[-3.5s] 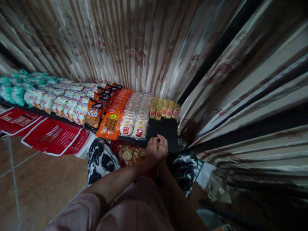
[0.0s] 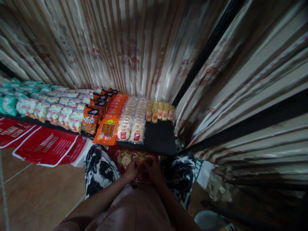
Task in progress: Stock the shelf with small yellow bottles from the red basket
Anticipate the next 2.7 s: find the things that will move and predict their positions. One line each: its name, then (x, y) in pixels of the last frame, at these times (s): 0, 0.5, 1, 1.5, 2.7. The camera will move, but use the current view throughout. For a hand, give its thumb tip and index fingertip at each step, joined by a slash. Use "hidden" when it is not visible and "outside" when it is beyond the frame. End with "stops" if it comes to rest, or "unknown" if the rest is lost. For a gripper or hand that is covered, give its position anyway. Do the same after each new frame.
small yellow bottle with red label: (143, 164) (147, 155) (150, 150) (156, 143) (161, 135)
left hand: (139, 166)/(140, 164) (144, 159)/(144, 157) (149, 154)/(149, 149) (153, 148)/(153, 143) (159, 139)/(159, 135)
right hand: (146, 162)/(147, 158) (151, 157)/(151, 155) (155, 152)/(153, 147) (159, 147)/(159, 143) (160, 141)/(164, 134)

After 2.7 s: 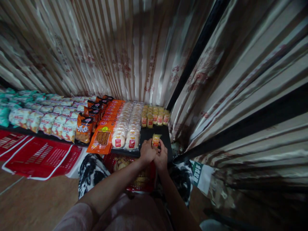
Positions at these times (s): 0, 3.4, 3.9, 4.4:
small yellow bottle with red label: (156, 141) (156, 121) stops
left hand: (154, 146)/(154, 141) (160, 131)/(161, 128) unknown

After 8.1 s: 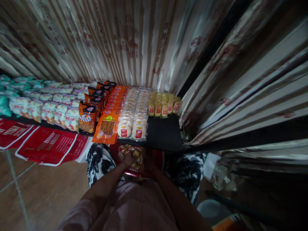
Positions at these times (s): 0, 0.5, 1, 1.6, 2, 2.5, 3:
small yellow bottle with red label: hidden (137, 157) (138, 157) (147, 155) (154, 151) (161, 137) (166, 130)
left hand: (136, 156)/(135, 154) (139, 151)/(142, 157) (138, 152)/(142, 157) (144, 155)/(146, 157) (153, 156)/(154, 155) (161, 141)/(161, 138) (164, 133)/(165, 132)

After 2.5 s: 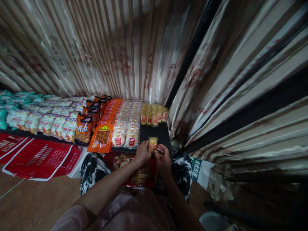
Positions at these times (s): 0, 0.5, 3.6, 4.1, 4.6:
small yellow bottle with red label: (153, 144) (157, 137) (160, 120) stops
left hand: (151, 147)/(152, 144) (154, 140)/(155, 138) unknown

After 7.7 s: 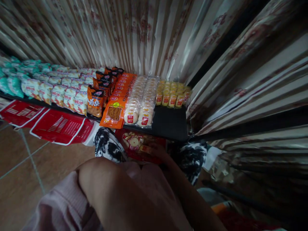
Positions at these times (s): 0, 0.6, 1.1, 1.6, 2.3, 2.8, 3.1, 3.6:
small yellow bottle with red label: (146, 149) (152, 146) (157, 139) (163, 131) (178, 117) (183, 113) (184, 111) (189, 98)
right hand: (148, 149)/(147, 147) (157, 146)/(153, 141) (168, 140)/(160, 129) (170, 130)/(162, 121) (179, 123)/(182, 118) unknown

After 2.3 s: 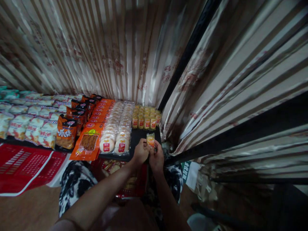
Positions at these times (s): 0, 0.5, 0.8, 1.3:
small yellow bottle with red label: (151, 141) (155, 135) (156, 133) (158, 121)
left hand: (148, 146)/(149, 143) (152, 137)/(153, 137) (152, 131)/(154, 127) (152, 119)/(152, 114)

